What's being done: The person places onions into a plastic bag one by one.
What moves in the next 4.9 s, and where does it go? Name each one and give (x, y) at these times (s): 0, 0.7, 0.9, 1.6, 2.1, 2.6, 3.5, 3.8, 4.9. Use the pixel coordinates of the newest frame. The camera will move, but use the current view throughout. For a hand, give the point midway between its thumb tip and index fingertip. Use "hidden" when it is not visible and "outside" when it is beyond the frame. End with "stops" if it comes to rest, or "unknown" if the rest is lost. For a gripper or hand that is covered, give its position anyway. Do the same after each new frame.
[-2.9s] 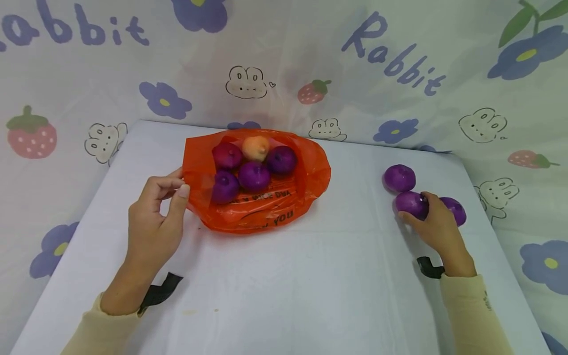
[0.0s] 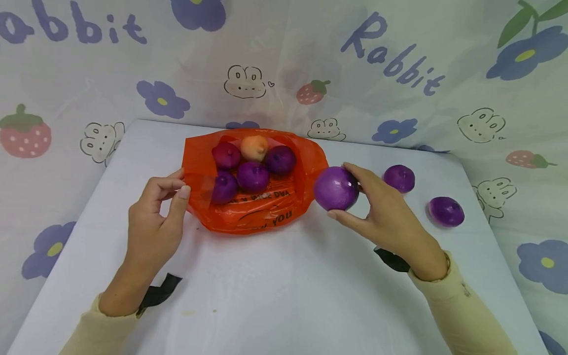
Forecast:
purple onion: (336, 189) (295, 189) (284, 189) (253, 191) (237, 201) (232, 206) (230, 215) stops
right hand: (328, 192) (285, 191) (275, 191) (243, 192) (227, 202) (223, 210) (220, 216) (220, 213) (233, 215)

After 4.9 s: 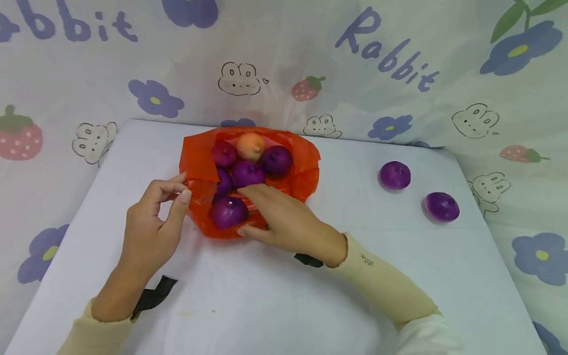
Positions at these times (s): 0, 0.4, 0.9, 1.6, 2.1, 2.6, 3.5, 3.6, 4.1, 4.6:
right hand: (228, 214) (251, 219) (288, 226) (326, 221) (349, 209) (370, 197) (384, 173) stops

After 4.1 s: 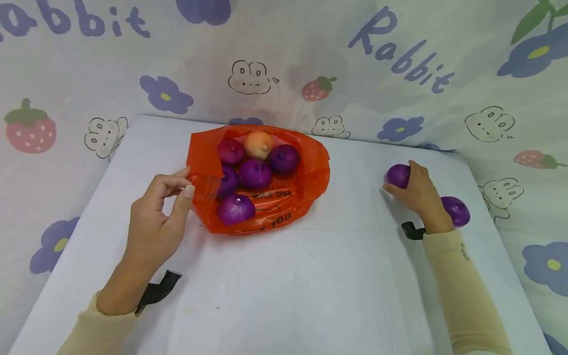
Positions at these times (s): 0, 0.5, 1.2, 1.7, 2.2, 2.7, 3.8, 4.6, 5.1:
purple onion: (399, 177) (398, 177) (397, 178) (395, 181) (390, 179) (379, 180) (297, 182) (261, 186) (263, 197)
right hand: (392, 172) (391, 174) (391, 176) (388, 176) (382, 177) (369, 178) (284, 182) (252, 188) (253, 201)

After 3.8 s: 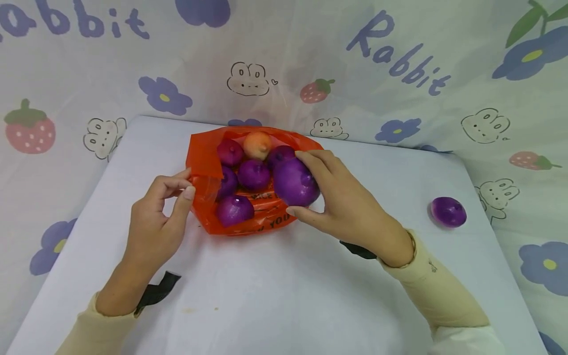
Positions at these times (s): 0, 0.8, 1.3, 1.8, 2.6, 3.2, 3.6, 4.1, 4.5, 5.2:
purple onion: (296, 182) (260, 186) (262, 197) (259, 204) stops
right hand: (283, 183) (251, 188) (252, 202) (251, 209) (250, 211) (254, 208) (259, 215) (273, 223) (297, 227) (343, 217)

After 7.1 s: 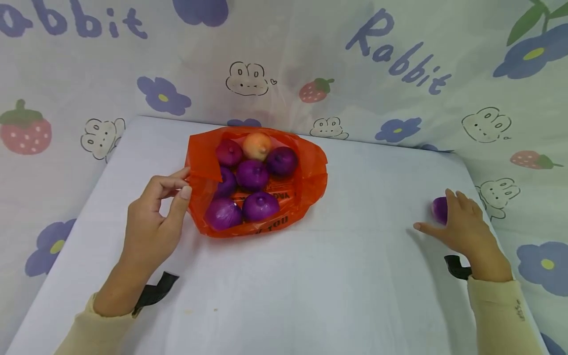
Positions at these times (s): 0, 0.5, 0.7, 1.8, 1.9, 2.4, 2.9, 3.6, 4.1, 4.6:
purple onion: (443, 209) (443, 209) (447, 210) (448, 211) (448, 212) (445, 213) (435, 209) (422, 213) (406, 217) (382, 210)
right hand: (426, 208) (438, 204) (441, 206) (444, 212) (444, 212) (441, 213) (426, 207) (410, 209) (390, 212) (369, 210)

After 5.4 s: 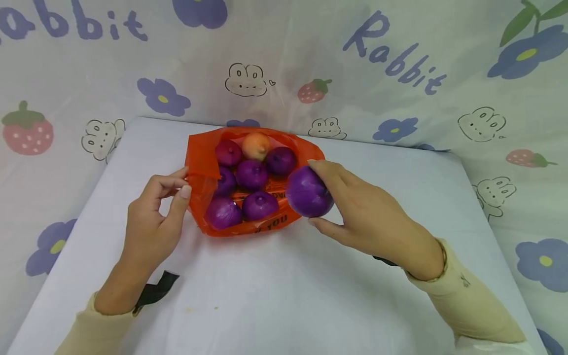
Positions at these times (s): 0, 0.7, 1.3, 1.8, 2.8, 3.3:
purple onion: (310, 191) (270, 183) (276, 186) (283, 189) stops
right hand: (301, 195) (263, 188) (270, 189) (279, 194) (274, 197) (276, 188)

